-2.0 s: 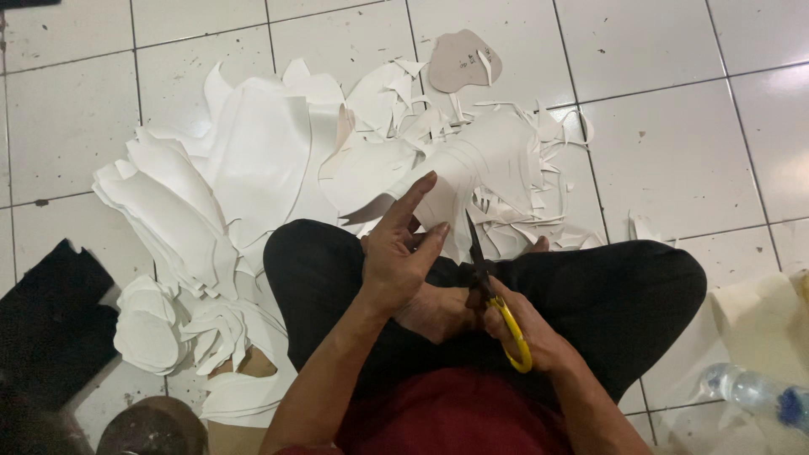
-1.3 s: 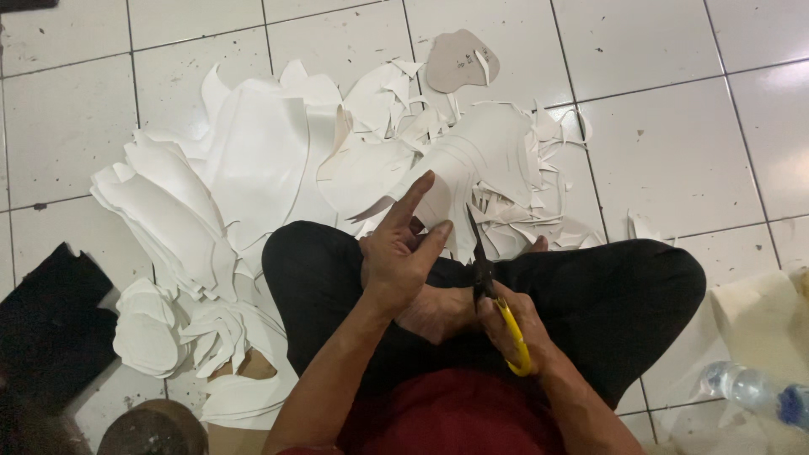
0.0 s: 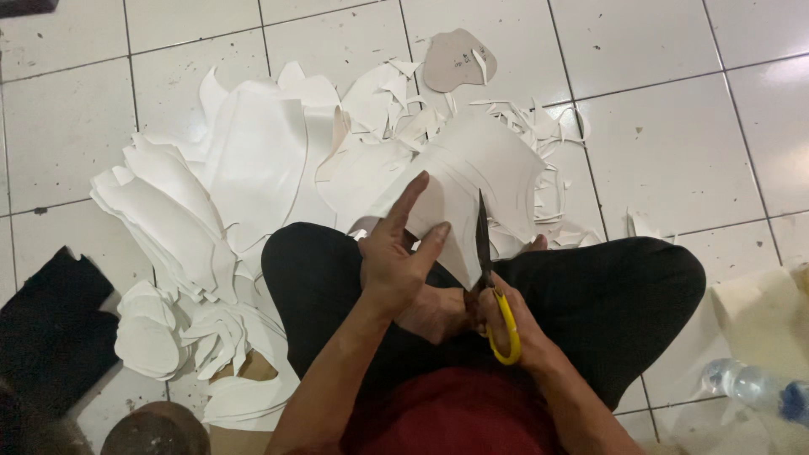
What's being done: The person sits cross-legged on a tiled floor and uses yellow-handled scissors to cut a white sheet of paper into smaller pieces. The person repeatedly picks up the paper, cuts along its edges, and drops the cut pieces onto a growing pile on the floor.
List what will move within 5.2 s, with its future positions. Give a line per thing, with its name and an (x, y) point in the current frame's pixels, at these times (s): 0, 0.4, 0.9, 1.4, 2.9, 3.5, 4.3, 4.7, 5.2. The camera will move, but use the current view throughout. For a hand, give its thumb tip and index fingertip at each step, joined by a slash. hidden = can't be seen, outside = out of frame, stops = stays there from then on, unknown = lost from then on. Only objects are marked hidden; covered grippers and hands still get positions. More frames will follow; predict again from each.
yellow-handled scissors: (488, 276) (490, 277) (475, 284) (479, 281) (477, 283) (477, 281) (482, 274) (483, 272) (494, 260)
white paper sheet with traced pattern: (465, 190) (451, 192) (420, 185) (425, 197) (417, 202) (424, 182) (435, 186) (448, 198) (450, 214)
left hand: (442, 229)/(418, 179) (429, 233)/(422, 183) (423, 233)/(410, 179) (429, 244)/(418, 186) (366, 220)/(336, 160) (397, 239)/(394, 179) (410, 247)/(420, 195) (422, 246)/(433, 215) (440, 256)/(455, 234)
right hand: (470, 290)/(463, 306) (484, 291)/(479, 306) (466, 307)/(458, 309) (472, 298)/(461, 295) (475, 304)/(472, 307) (468, 305)/(463, 288) (476, 295)/(470, 293) (478, 289)/(465, 278) (488, 264)/(476, 285)

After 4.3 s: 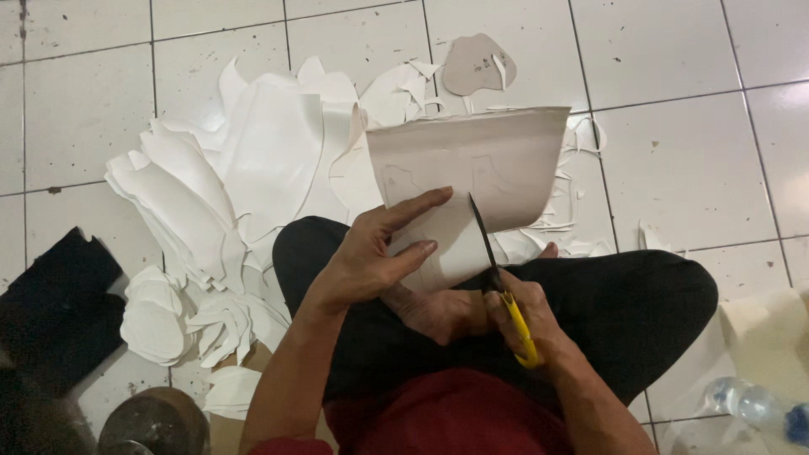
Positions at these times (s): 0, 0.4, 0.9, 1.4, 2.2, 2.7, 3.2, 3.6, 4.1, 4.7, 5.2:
yellow-handled scissors: (497, 277) (497, 276) (510, 264) (488, 292) (483, 296) (492, 297) (490, 301) (500, 291) (498, 283) (529, 267) (504, 248)
white paper sheet with traced pattern: (461, 186) (473, 198) (473, 215) (431, 217) (439, 227) (458, 250) (463, 263) (466, 266) (444, 264) (434, 216) (443, 223)
left hand: (432, 245)/(446, 193) (444, 245)/(456, 215) (461, 256)/(477, 234) (419, 232)/(428, 180) (427, 227)/(442, 188) (456, 247)/(464, 192) (463, 251)/(464, 193) (464, 254)/(462, 212) (451, 251)/(463, 234) (402, 191)/(393, 156) (469, 280)/(418, 223)
right hand: (489, 298)/(483, 296) (491, 292)/(478, 280) (504, 268)/(490, 288) (491, 315)/(476, 316) (488, 317)/(481, 323) (480, 306)/(471, 317) (478, 310)/(476, 327) (487, 303)/(485, 325) (495, 305)/(486, 310) (524, 275)/(511, 295) (484, 259)/(484, 264)

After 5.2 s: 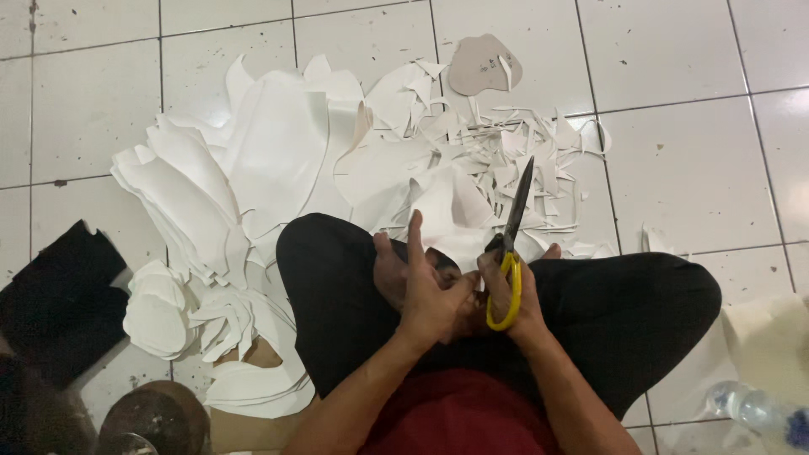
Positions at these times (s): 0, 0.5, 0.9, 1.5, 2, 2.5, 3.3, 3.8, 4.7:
yellow-handled scissors: (508, 248) (497, 273) (488, 285) stops
white paper sheet with traced pattern: (449, 221) (443, 205) (444, 204) (442, 202) (440, 200) (449, 200) (457, 200) stops
left hand: (473, 278)/(424, 220) (448, 233)/(434, 195) (456, 230)/(444, 186) (452, 225)/(441, 180) (453, 226)/(445, 183) (458, 236)/(461, 190) (464, 237)/(468, 192) (467, 240)/(466, 193) (462, 227)/(453, 183)
right hand: (488, 258)/(488, 264) (492, 285)/(479, 286) (485, 302)/(464, 284) (475, 298)/(473, 308) (484, 295)/(463, 279) (484, 289)/(475, 302) (487, 291)/(476, 299) (489, 287)/(478, 305) (487, 295)/(467, 288)

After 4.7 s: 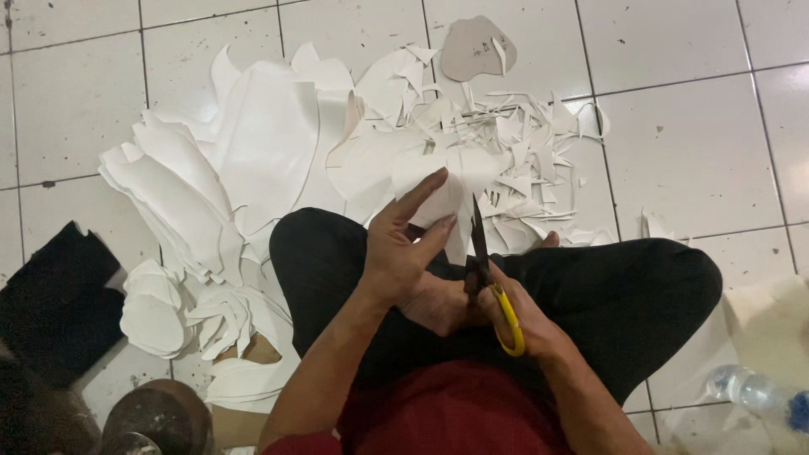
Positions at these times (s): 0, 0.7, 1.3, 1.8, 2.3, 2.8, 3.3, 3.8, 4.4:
yellow-handled scissors: (485, 273) (489, 272) (486, 283) (489, 280) (497, 274) (507, 308) (496, 275) stops
white paper sheet with traced pattern: (446, 192) (449, 202) (432, 202) (432, 202) (442, 208) (445, 215) (447, 223) (439, 232) (455, 236)
left hand: (452, 220)/(442, 175) (434, 212)/(434, 186) (434, 217)/(434, 170) (427, 207)/(425, 167) (446, 227)/(438, 170) (440, 223)/(435, 170) (443, 235)/(446, 178) (441, 224)/(449, 198) (447, 226)/(448, 182)
right hand: (481, 288)/(462, 281) (484, 284)/(480, 300) (484, 294)/(481, 301) (477, 297)/(473, 305) (476, 298)/(474, 282) (477, 314)/(468, 255) (482, 313)/(473, 286) (486, 279)/(484, 299) (486, 283)/(465, 271)

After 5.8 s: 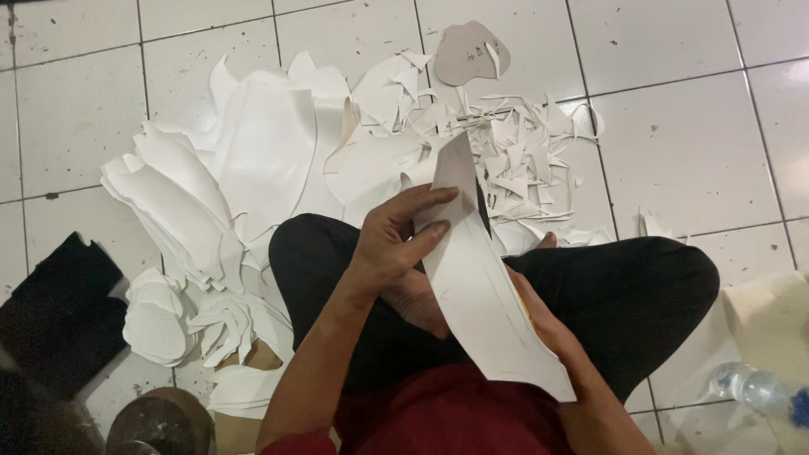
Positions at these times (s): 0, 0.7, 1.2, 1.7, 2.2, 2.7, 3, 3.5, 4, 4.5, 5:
yellow-handled scissors: (506, 272) (497, 270) (490, 269) (491, 270) (496, 269) (492, 271) (491, 268) (491, 268) (488, 264) (488, 267) (509, 251)
white paper sheet with traced pattern: (477, 276) (486, 268) (453, 264) (451, 263) (456, 259) (457, 266) (450, 267) (449, 267) (448, 269) (442, 272) (429, 276)
left hand: (446, 228)/(454, 192) (451, 222)/(443, 195) (449, 236)/(455, 203) (449, 239)/(456, 205) (460, 237)/(462, 205) (464, 232)/(462, 204) (457, 244)/(466, 214) (456, 243)/(464, 213) (457, 248)/(470, 220) (450, 251)/(461, 224) (430, 270)/(422, 217)
right hand: (499, 326)/(472, 279) (486, 314)/(475, 261) (490, 282)/(467, 263) (492, 280)/(475, 269) (484, 283)/(477, 288) (478, 289)/(467, 283) (486, 278)/(468, 268) (485, 274)/(474, 283) (482, 283)/(474, 282) (479, 279)/(475, 291) (503, 253)/(493, 279)

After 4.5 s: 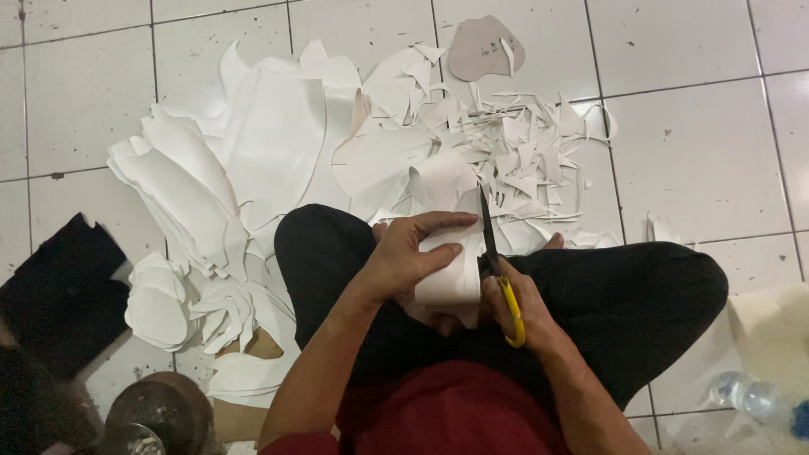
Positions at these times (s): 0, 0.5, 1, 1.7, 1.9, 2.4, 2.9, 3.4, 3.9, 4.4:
yellow-handled scissors: (496, 265) (516, 250) (524, 243) (526, 244) (527, 241) (527, 239) (522, 234) (528, 228) (519, 232) (494, 274)
white paper sheet with traced pattern: (450, 268) (437, 271) (258, 291) (253, 304) (210, 312) (44, 234) hidden hidden hidden hidden
curled white paper offcut: (442, 178) (442, 178) (442, 178) (442, 178) (442, 178) (442, 178) (442, 178) (465, 175) (442, 154) (428, 176)
left hand: (460, 247)/(471, 220) (439, 265)/(433, 211) (203, 289)/(189, 265) (240, 351)/(224, 344) (191, 331)/(179, 328) (21, 256)/outside (306, 233)/(304, 218) (435, 176)/(441, 169) (434, 165)/(427, 142) (443, 210)/(429, 169)
right hand: (486, 276)/(481, 289) (511, 252)/(499, 278) (525, 238)/(504, 263) (527, 239)/(506, 262) (526, 238)/(504, 261) (530, 235)/(508, 260) (501, 238)/(501, 248) (508, 230)/(499, 242) (497, 241)/(497, 248) (490, 291)/(470, 299)

